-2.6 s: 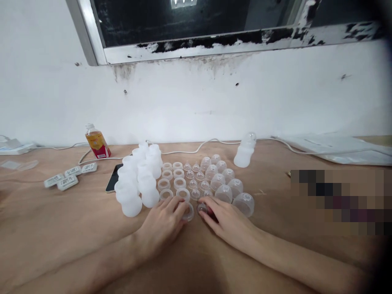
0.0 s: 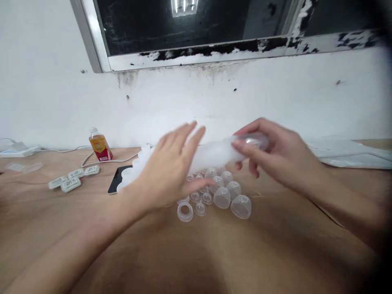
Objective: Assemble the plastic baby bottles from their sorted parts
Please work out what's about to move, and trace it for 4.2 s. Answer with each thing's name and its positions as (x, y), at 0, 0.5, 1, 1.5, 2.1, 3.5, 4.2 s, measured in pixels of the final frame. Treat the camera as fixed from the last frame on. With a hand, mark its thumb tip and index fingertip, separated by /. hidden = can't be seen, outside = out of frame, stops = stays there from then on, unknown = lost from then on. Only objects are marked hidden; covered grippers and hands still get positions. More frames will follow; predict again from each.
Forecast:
frosted white baby bottle body: (211, 154) (160, 200) (168, 207) (189, 193) (195, 188) (151, 218) (149, 205)
clear dome bottle cap: (255, 142) (263, 188) (224, 210) stops
translucent screw ring: (238, 147) (180, 191) (188, 197) (204, 188) (209, 183) (201, 205) (202, 212)
clear silicone nipple: hidden (190, 183) (200, 190) hidden hidden (210, 201) (211, 206)
left hand: (212, 175)/(206, 136) (169, 214)/(173, 194) (174, 222)/(178, 194) (190, 203)/(192, 186) (194, 196)/(193, 178) (151, 227)/(149, 201) (153, 210)/(149, 186)
right hand: (236, 140)/(235, 137) (249, 200)/(244, 174) (215, 214)/(212, 189) (198, 190)/(195, 190) (207, 191)/(207, 192) (212, 207)/(205, 199) (211, 213)/(205, 207)

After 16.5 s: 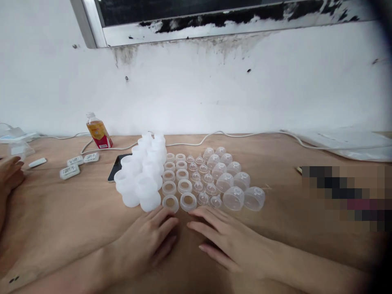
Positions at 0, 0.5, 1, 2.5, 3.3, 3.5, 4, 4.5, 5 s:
clear silicone nipple: (216, 201) (216, 201) (216, 201) (213, 226) (211, 193) (210, 195) (205, 197) (198, 200) (198, 202)
translucent screw ring: (188, 202) (188, 202) (188, 202) (192, 208) (193, 201) (192, 198) (190, 197) (196, 204) (198, 205)
left hand: (178, 239)/(186, 230) (188, 273)/(203, 226) (186, 283)/(199, 225) (190, 213)/(194, 195) (197, 212)/(192, 195) (195, 208)/(189, 192) (194, 208)/(189, 192) (199, 212)/(196, 199) (198, 213)/(195, 198)
right hand: (202, 244)/(188, 227) (211, 255)/(193, 223) (212, 247)/(193, 224) (212, 230)/(206, 228) (213, 200)/(204, 185) (210, 200)/(209, 188) (206, 203)/(204, 184) (200, 206)/(193, 197) (201, 206)/(195, 186)

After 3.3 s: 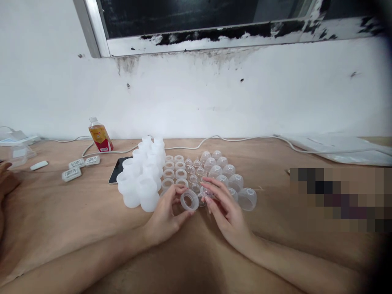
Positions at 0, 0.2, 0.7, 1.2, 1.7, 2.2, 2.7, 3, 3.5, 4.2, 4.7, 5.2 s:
clear silicone nipple: (206, 194) (205, 195) (201, 198) (194, 201) (194, 202) (193, 201) (192, 206) (193, 206) (193, 206) (193, 201) stops
translucent screw ring: (189, 200) (188, 198) (187, 197) (192, 202) (193, 203) (193, 204) (192, 208) stops
left hand: (193, 211)/(188, 196) (191, 208)/(186, 193) (190, 208)/(186, 193) (195, 211)/(192, 199) (194, 212)/(192, 198) (189, 202)/(190, 197) (189, 203)/(188, 202) (190, 204)/(190, 203) (188, 206)/(190, 205) (186, 209)/(190, 205) (184, 210)/(183, 210) (186, 212)/(186, 211)
right hand: (208, 200)/(200, 186) (205, 200)/(204, 188) (201, 203)/(200, 185) (196, 206)/(190, 197) (197, 205)/(192, 187) (197, 203)/(188, 193) (196, 204)/(189, 200) (197, 203)/(192, 204) (198, 206)/(192, 206) (200, 208)/(197, 207) (199, 210)/(194, 205) (198, 205)/(197, 206)

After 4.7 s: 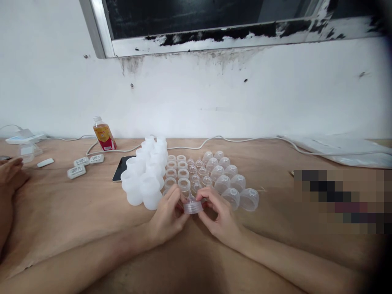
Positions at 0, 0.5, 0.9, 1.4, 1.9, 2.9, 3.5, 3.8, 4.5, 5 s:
frosted white baby bottle body: (151, 193) (151, 193) (151, 193) (151, 193) (161, 196) (182, 202) (188, 199) (189, 199) (180, 198) (181, 196)
clear silicone nipple: (192, 201) (193, 202) (194, 199) (195, 203) (196, 201) (201, 181) (208, 181) (211, 180) (214, 181) (216, 187)
translucent screw ring: (193, 207) (195, 208) (194, 206) (195, 207) (196, 208) (201, 190) (206, 186) (206, 184) (204, 185) (206, 190)
left hand: (186, 208)/(185, 208) (188, 211)/(188, 209) (188, 205)/(190, 203) (191, 205)/(192, 204) (193, 205)/(191, 183) (182, 201)/(179, 185) (195, 212)/(188, 187) (195, 213)/(191, 187) (187, 193)/(194, 194) (189, 200)/(193, 188)
right hand: (201, 209)/(196, 203) (200, 204)/(199, 205) (199, 206)/(199, 202) (200, 204)/(199, 203) (202, 204)/(191, 200) (210, 196)/(202, 182) (211, 194)/(210, 181) (211, 190)/(213, 169) (209, 196)/(202, 174) (208, 201)/(200, 181)

